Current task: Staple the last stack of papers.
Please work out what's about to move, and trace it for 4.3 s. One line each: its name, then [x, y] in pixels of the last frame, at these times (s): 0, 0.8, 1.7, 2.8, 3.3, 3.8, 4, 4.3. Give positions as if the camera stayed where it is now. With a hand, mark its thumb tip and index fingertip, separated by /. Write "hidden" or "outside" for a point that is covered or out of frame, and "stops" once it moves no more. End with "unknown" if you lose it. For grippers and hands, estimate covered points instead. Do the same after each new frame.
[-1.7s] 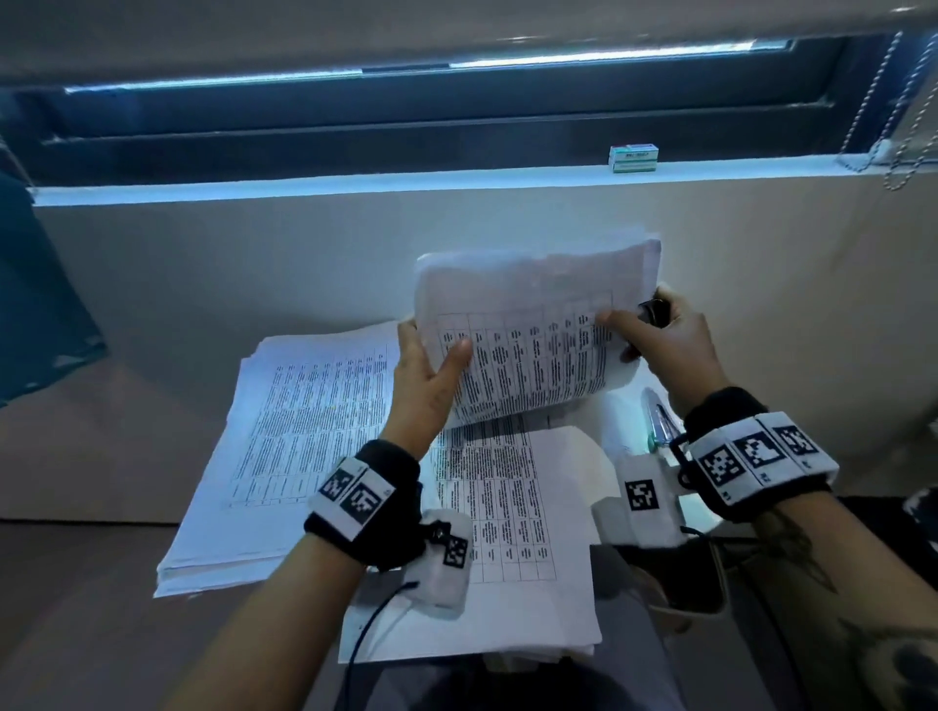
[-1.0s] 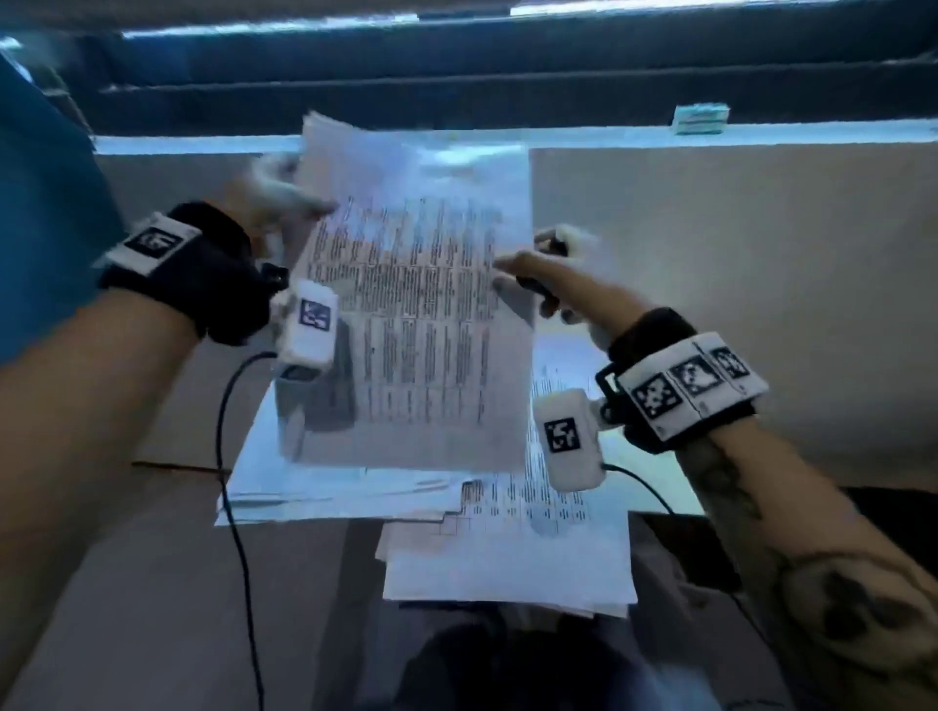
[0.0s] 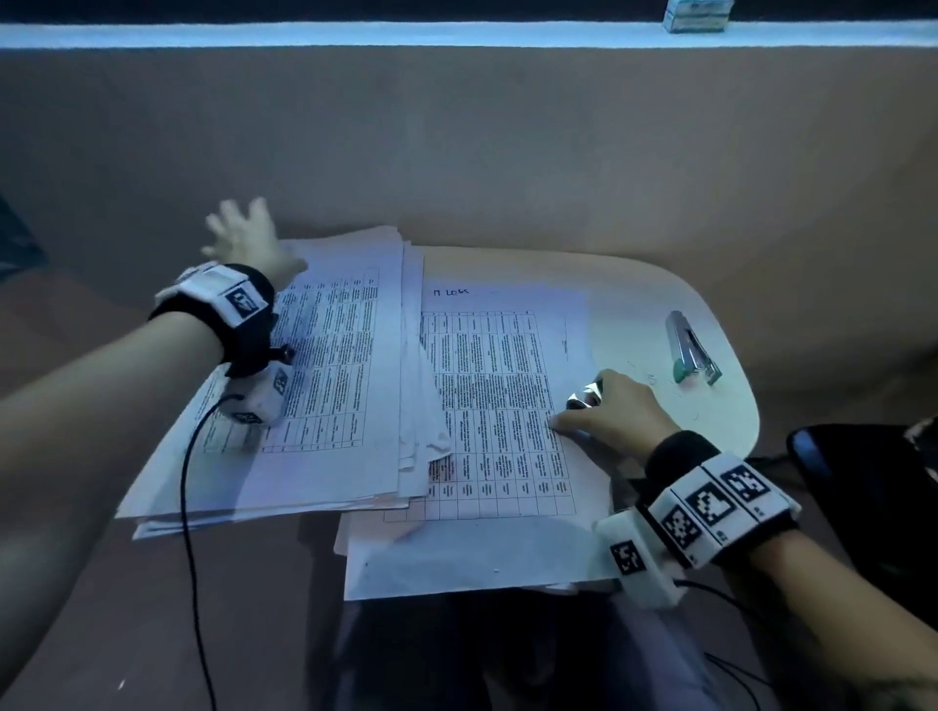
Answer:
paper packet marked IT LOGS: [487, 425] [501, 415] [619, 130] [664, 165] [586, 303] [562, 355] stops
black staple remover: [585, 397] [656, 372] [791, 94] [826, 187] [733, 283] [681, 312] [671, 303] [674, 316]
left hand: [303, 263]/[256, 211] [481, 293]/[468, 272] outside [494, 139]/[488, 131] [478, 258]/[431, 269] [568, 315]/[552, 306] [558, 330]/[538, 320] [563, 322]/[542, 312]
right hand: [549, 417]/[583, 401] [630, 384]/[657, 370] [710, 103]/[798, 88] [739, 185]/[813, 144] [684, 270]/[727, 270] [621, 314]/[670, 298] [633, 308]/[665, 291] [636, 301]/[659, 298]

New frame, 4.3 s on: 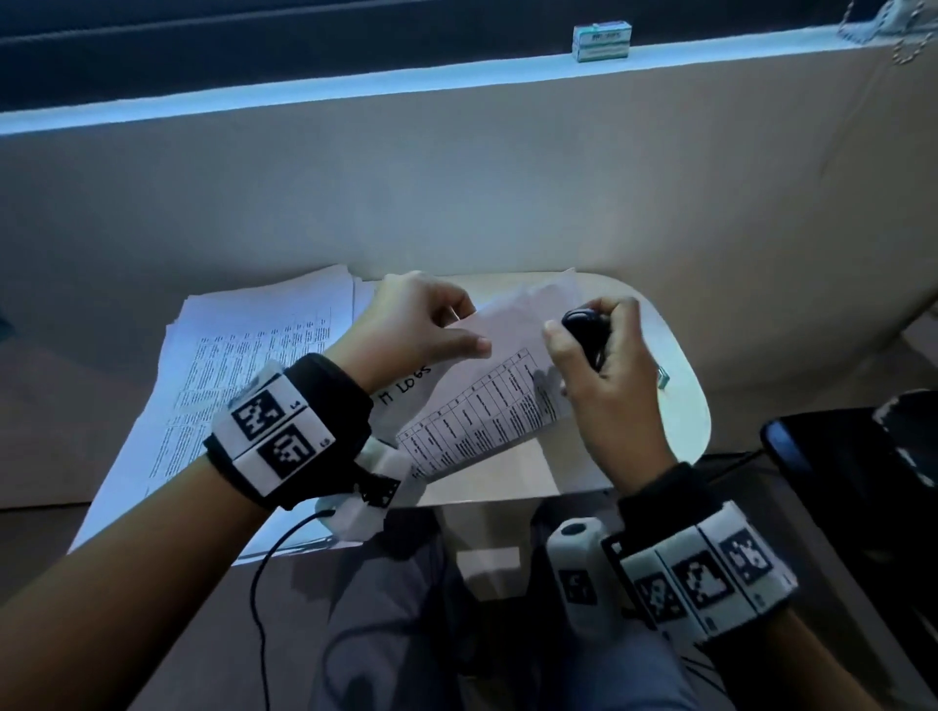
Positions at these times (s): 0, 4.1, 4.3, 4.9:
paper packet marked IT LOGS: [476, 388] hidden [504, 351] [505, 351]
black staple remover: [586, 331] hidden [491, 411] [486, 407]

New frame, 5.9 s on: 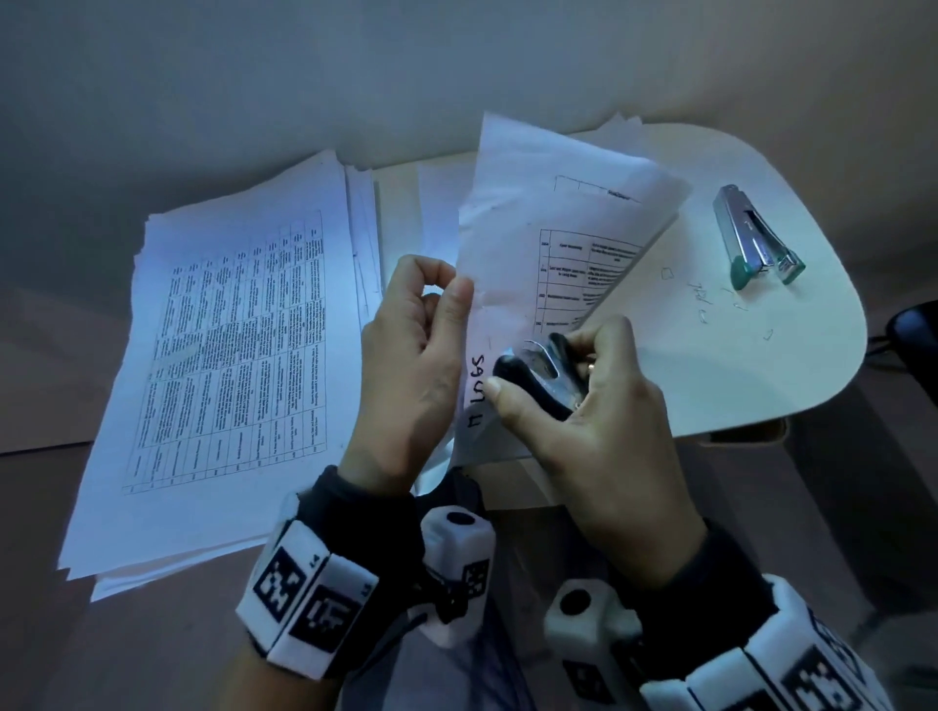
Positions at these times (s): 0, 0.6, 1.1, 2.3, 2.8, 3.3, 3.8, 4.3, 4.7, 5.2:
paper packet marked IT LOGS: [542, 257] [547, 258] [559, 250] [564, 251] [580, 253] [578, 258] [578, 259] [539, 241] [520, 207] outside
black staple remover: [539, 372] [526, 388] [531, 386] [532, 384] [541, 382] [540, 381] [549, 387] [600, 361] [630, 351] [664, 251]
left hand: [472, 270]/[467, 296] [494, 338]/[504, 348] [498, 332]/[519, 351] [491, 337]/[502, 366] [515, 327]/[514, 360] [514, 321]/[516, 349] [506, 307]/[501, 351] [465, 259]/[460, 303] [440, 205]/[432, 257] outside
right hand: [480, 380]/[547, 358] [466, 393]/[533, 364] [461, 382]/[535, 354] [444, 405]/[514, 375] [487, 379]/[545, 365] [489, 381]/[533, 367] [500, 384]/[545, 390] [547, 379]/[606, 322] [626, 287]/[599, 316] [612, 229]/[639, 251]

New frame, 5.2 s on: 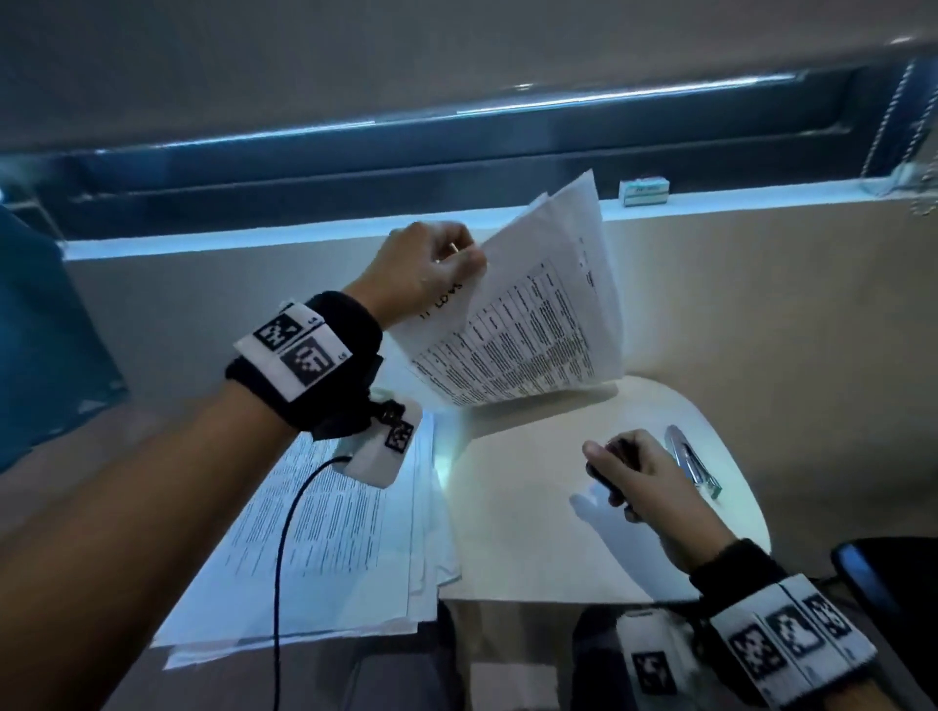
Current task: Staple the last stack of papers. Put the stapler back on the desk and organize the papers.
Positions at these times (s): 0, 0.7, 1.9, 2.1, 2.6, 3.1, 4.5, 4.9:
paper packet marked IT LOGS: [513, 315] [489, 319] [366, 408] [356, 470] [334, 491] [317, 472] stops
black staple remover: [616, 462] [623, 235] [461, 356] [430, 426] [497, 428] [582, 390] stops
small grey waste bin: [699, 619] [699, 619] [699, 619] [699, 619] [699, 619] [699, 619] [719, 621] [743, 626]
left hand: [487, 248]/[474, 265] [499, 154]/[460, 171] [289, 276]/[275, 285] [302, 427]/[261, 417] [295, 443]/[262, 396] [470, 458]/[421, 420] unknown
right hand: [585, 444]/[603, 459] [552, 252]/[618, 233] [426, 391]/[449, 362] [395, 456]/[419, 437] [474, 459]/[498, 428] [574, 392]/[591, 400] [759, 658]/[771, 663] [704, 682]/[706, 669]

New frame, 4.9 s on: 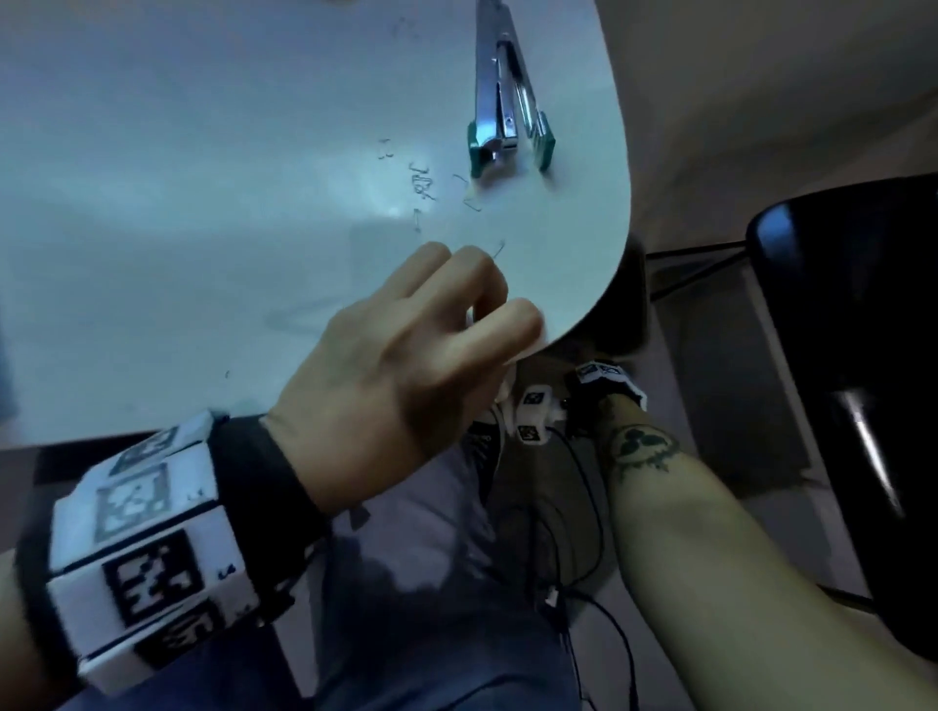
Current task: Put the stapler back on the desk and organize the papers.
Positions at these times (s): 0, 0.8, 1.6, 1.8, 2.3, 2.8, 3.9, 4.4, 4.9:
small grey waste bin: [616, 323] [687, 249] [695, 147] [588, 336] [357, 502] hidden hidden hidden [330, 551]
left hand: [487, 328]/[501, 316] [536, 366]/[514, 331] [516, 417]/[465, 385] [471, 486]/[424, 437] [198, 481]/[140, 446] unknown
right hand: [562, 381]/[571, 365] [732, 297]/[720, 319] [764, 176]/[753, 211] [641, 290]/[628, 320] [514, 482]/[517, 494] unknown

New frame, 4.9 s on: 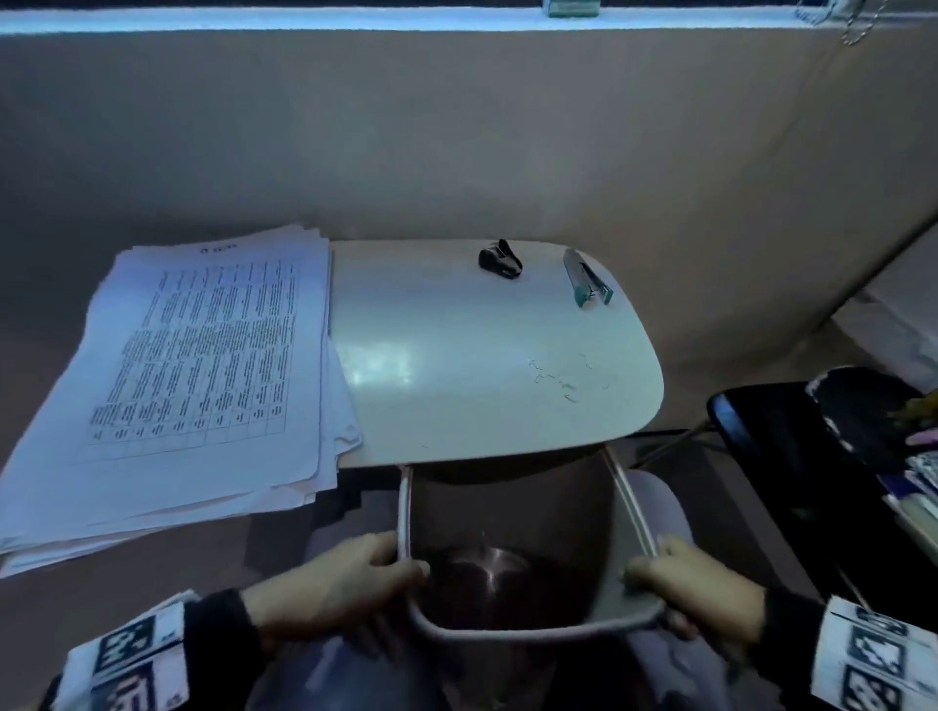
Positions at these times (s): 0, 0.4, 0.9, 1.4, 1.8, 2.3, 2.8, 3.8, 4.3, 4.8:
small grey waste bin: [525, 550] [522, 533] [496, 525] [513, 517] [528, 514] [544, 513] [526, 524] [563, 513] [630, 444] [626, 434]
loose used staples: [557, 381] [557, 381] [557, 381] [591, 385] hidden hidden hidden hidden hidden hidden
left hand: [429, 580]/[426, 593] [431, 338]/[399, 315] [468, 316]/[422, 288] [552, 391]/[544, 342] [613, 406]/[619, 350] [574, 498]/[600, 438] [489, 395]/[432, 351] [582, 423]/[562, 361] [597, 452]/[591, 353] [632, 461]/[598, 355]
right hand: [630, 594]/[648, 610] [624, 568]/[641, 581] [597, 538]/[602, 530] [612, 534]/[615, 529] [627, 534]/[633, 529] [636, 535]/[639, 539] [620, 545]/[632, 549] [611, 526]/[611, 535] [640, 471]/[633, 482] [643, 469]/[642, 471]

